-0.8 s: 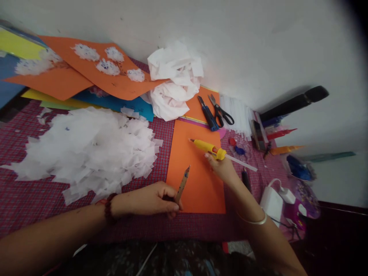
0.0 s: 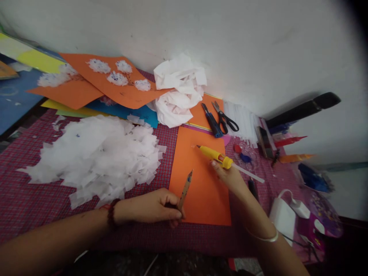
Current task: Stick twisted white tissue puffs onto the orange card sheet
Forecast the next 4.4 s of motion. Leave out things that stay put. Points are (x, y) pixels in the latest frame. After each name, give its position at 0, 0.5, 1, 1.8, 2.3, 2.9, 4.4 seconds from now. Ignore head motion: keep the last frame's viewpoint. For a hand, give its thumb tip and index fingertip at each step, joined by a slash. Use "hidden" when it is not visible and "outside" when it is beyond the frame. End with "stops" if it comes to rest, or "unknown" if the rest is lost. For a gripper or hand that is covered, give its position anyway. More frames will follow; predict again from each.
yellow hot glue gun: (216, 156) (216, 156) (215, 157) (214, 158) (212, 160) (234, 161) (292, 178)
right hand: (211, 161)/(214, 162) (211, 162)/(213, 162) (211, 162)/(213, 163) (210, 164)/(212, 165) (209, 164)/(210, 166) (232, 166)/(226, 167) (295, 172)/(295, 169)

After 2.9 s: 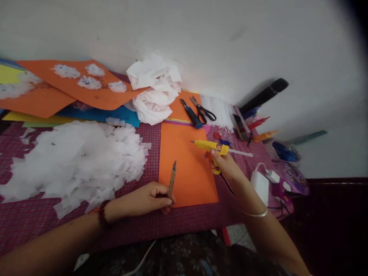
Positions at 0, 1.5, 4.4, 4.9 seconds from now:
yellow hot glue gun: (212, 146) (262, 153) hidden hidden
thick wooden pencil: (172, 181) (170, 180) (186, 193) (185, 193)
left hand: (174, 203)/(171, 209) (177, 200)/(171, 210) (178, 185)/(177, 189) (185, 189)/(177, 191)
right hand: (210, 150)/(207, 153) (263, 148)/(263, 145) unknown

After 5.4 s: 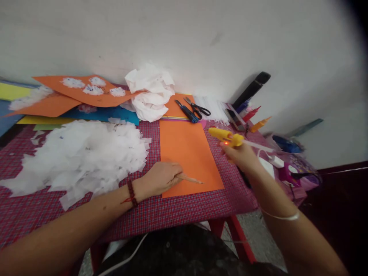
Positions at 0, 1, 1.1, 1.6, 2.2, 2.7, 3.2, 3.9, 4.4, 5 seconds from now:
yellow hot glue gun: (227, 137) (211, 145) stops
thick wooden pencil: (189, 179) (181, 189) (180, 189) (179, 194) stops
left hand: (186, 175)/(179, 179) (178, 176)/(178, 182) (178, 176)/(178, 182) (176, 175)/(176, 181) stops
right hand: (221, 143)/(222, 145) (206, 149)/(209, 151) stops

